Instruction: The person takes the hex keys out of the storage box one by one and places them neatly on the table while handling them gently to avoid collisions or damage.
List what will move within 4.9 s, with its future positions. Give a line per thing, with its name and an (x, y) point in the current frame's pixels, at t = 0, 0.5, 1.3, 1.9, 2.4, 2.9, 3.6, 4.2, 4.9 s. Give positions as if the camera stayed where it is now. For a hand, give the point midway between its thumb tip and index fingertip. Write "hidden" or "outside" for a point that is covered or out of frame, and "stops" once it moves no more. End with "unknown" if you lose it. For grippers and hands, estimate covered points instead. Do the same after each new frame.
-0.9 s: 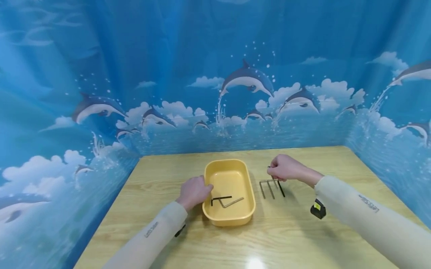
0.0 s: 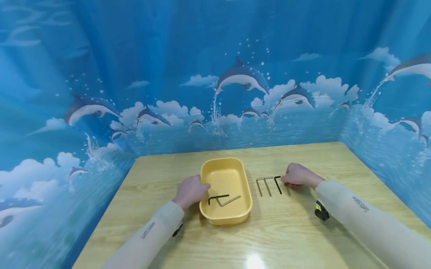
black hex key: (218, 197) (218, 197) (218, 197) (218, 197) (218, 197) (218, 197) (218, 196) (221, 190) (232, 177)
right hand: (287, 183) (287, 183) (272, 177) (234, 174) (223, 182) (223, 190) (222, 192) (226, 188) (238, 180)

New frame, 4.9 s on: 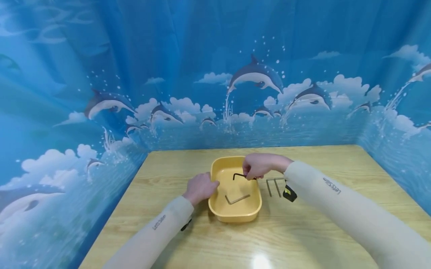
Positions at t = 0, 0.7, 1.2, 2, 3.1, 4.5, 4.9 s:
black hex key: (242, 176) (275, 173) (303, 179) (312, 184) stops
right hand: (248, 180) (279, 179) (303, 184) (313, 192) (311, 187) (295, 177) (263, 178)

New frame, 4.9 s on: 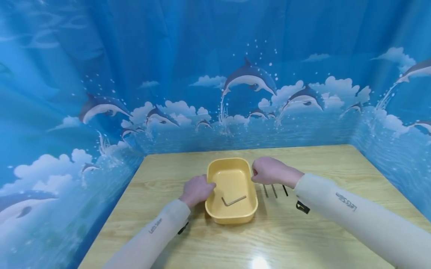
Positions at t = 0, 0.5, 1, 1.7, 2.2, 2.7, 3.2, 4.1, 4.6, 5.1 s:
silver hex key: (234, 202) (234, 202) (234, 202) (233, 202) (230, 197) (239, 187) (258, 177) (298, 175) (313, 182) (313, 185)
right hand: (258, 178) (234, 190) (232, 201) (234, 200) (235, 198) (242, 190) (262, 181) (299, 179) (316, 185) (315, 187)

